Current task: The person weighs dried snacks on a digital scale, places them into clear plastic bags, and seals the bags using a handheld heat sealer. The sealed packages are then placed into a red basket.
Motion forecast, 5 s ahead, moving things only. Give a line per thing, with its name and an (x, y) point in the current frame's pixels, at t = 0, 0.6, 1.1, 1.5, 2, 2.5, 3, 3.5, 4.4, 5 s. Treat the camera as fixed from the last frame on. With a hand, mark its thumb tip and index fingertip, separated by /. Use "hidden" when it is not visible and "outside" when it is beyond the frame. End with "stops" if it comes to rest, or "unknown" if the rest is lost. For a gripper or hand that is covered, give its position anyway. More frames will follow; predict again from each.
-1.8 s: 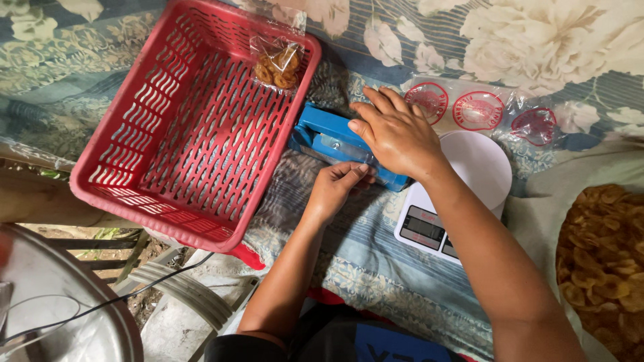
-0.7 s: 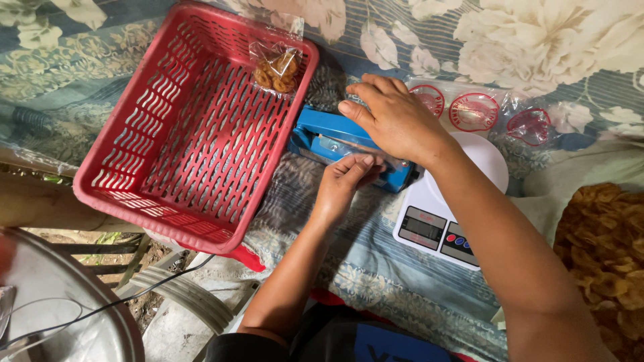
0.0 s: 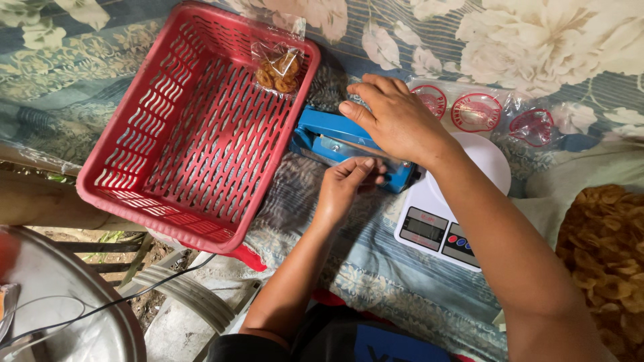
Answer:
right hand: (347, 110)/(354, 89) (348, 117)/(355, 95) (349, 117)/(354, 95) (349, 118)/(356, 99) (350, 119)/(356, 99) (353, 111)/(357, 95) (352, 111)/(356, 94) (352, 113)/(357, 97) (354, 122)/(359, 103) (357, 124)/(360, 105)

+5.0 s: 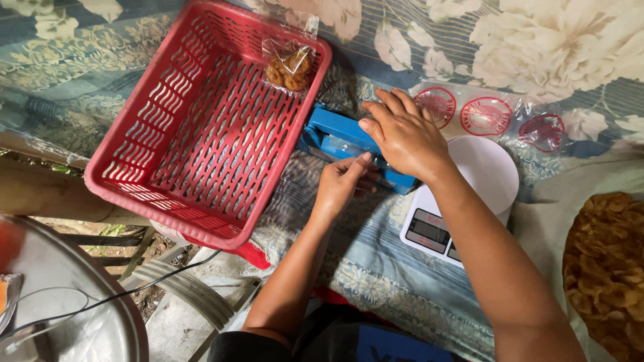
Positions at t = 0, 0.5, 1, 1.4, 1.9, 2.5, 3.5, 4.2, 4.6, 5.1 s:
blue heat sealer: (350, 142) (350, 141) (349, 141) (350, 140) (351, 143) (380, 140) stops
clear bag filled with banana chips: (359, 155) (359, 153) (358, 152) (359, 153) (359, 154) (364, 153) (435, 157) (539, 174) (532, 170) (527, 172)
left hand: (365, 156)/(374, 169) (363, 153)/(370, 162) (362, 153)/(371, 160) (363, 153)/(372, 163) (364, 157)/(370, 164) (369, 155)/(376, 161) (413, 156)/(423, 155) (519, 163)/(522, 152) (515, 154)/(514, 147) (510, 157)/(513, 153)
right hand: (364, 125)/(368, 105) (364, 124)/(369, 105) (364, 122)/(369, 103) (364, 123)/(369, 104) (362, 121)/(367, 106) (383, 51)/(381, 32) (446, 145)/(442, 140) (596, 150)/(578, 148) (530, 179)/(521, 156) (535, 179)/(522, 161)

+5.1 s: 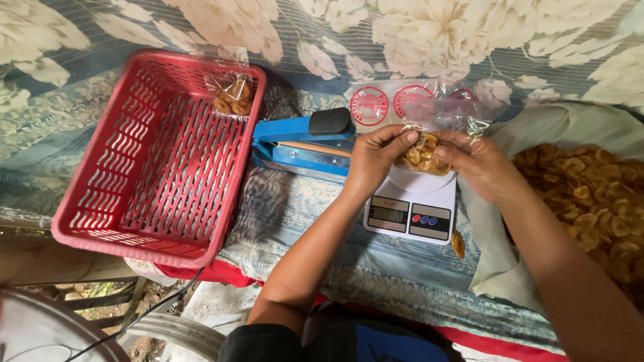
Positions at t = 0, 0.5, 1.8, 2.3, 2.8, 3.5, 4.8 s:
clear bag filled with banana chips: (429, 146) (353, 137) (219, 109) (224, 107) (229, 106) stops
left hand: (412, 137)/(417, 133) (326, 114)/(336, 112) (203, 82)/(208, 86) outside (430, 89)/(404, 79) (419, 87)/(387, 80) (507, 101)/(486, 54)
right hand: (441, 151)/(429, 139) (384, 125)/(376, 115) (421, 88)/(421, 83) (482, 95)/(483, 93) (449, 102)/(447, 102) (433, 97)/(440, 95) (552, 95)/(558, 89)

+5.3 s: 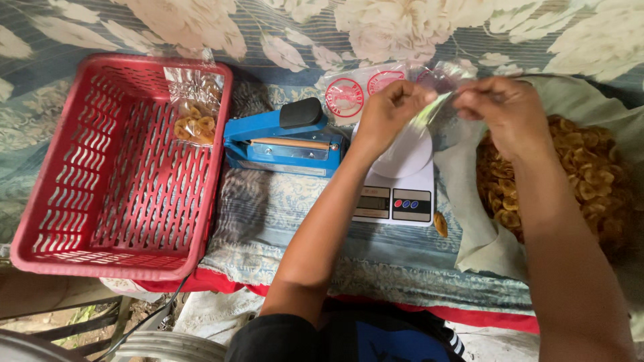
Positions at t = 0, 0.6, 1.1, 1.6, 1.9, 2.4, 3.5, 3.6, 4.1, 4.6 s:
clear plastic bag: (435, 109) (440, 125) (432, 131) (432, 132) (433, 131) (426, 147) (436, 124) (431, 123) (453, 86) (441, 93)
left hand: (429, 100)/(423, 96) (431, 128)/(426, 123) (427, 106)/(429, 102) (448, 95)/(451, 91) (442, 97)/(426, 117) (426, 119)/(415, 139) (440, 109)/(437, 100) (438, 104)/(438, 96) (458, 102)/(426, 50) (409, 110)/(429, 60)
right hand: (470, 95)/(467, 92) (442, 127)/(454, 87) (444, 114)/(443, 117) (457, 95)/(450, 107) (443, 108)/(439, 109) (436, 138)/(435, 124) (447, 138)/(454, 107) (448, 148)/(454, 125) (455, 129)/(460, 101) (439, 126)/(458, 84)

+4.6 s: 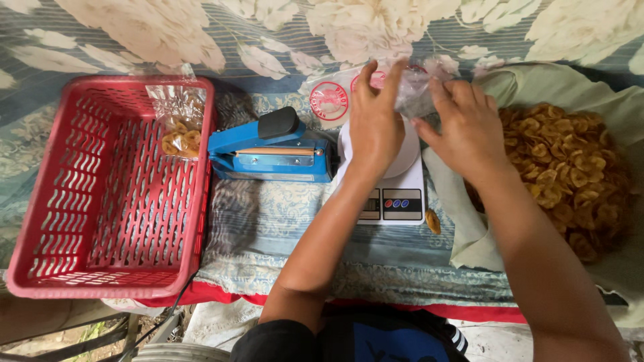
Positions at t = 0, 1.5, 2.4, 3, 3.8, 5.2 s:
clear plastic bag: (417, 93) (425, 102) (427, 104) (431, 102) (424, 106) (431, 109)
banana chip: hidden hidden (429, 95) (435, 110) (418, 122) (429, 123)
left hand: (386, 112)/(399, 61) (412, 91)/(405, 91) (418, 83)/(412, 80) (420, 85)/(414, 80) (413, 87)/(407, 83) (434, 88)/(428, 87)
right hand: (418, 126)/(432, 82) (476, 134)/(478, 121) (444, 99)/(443, 89) (444, 101)/(441, 92) (473, 163)/(475, 155) (446, 104)/(448, 94)

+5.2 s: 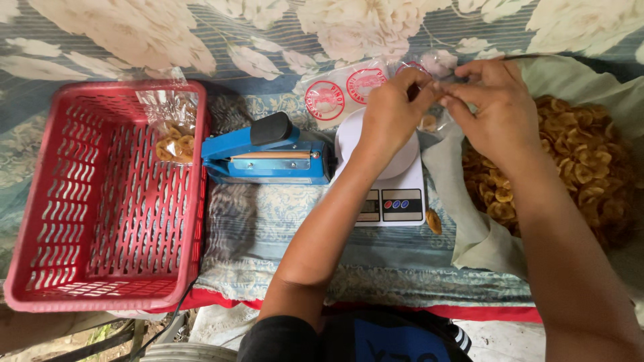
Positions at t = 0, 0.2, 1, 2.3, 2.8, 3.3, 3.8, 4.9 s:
clear plastic bag: (431, 109) (430, 107) (419, 83) (438, 100) (437, 99) (429, 101) (436, 100) (435, 101)
banana chip: hidden (435, 104) (434, 91) hidden hidden hidden hidden hidden
left hand: (433, 87)/(427, 86) (427, 83)/(421, 84) (402, 59)/(396, 61) (419, 75)/(413, 75) (418, 75)/(410, 75) stops
right hand: (446, 103)/(447, 93) (442, 107)/(450, 99) (443, 86)/(448, 81) (484, 148)/(484, 132) (504, 125)/(496, 112) (439, 84)/(440, 53) (484, 147)/(487, 130) (474, 144)/(478, 127)

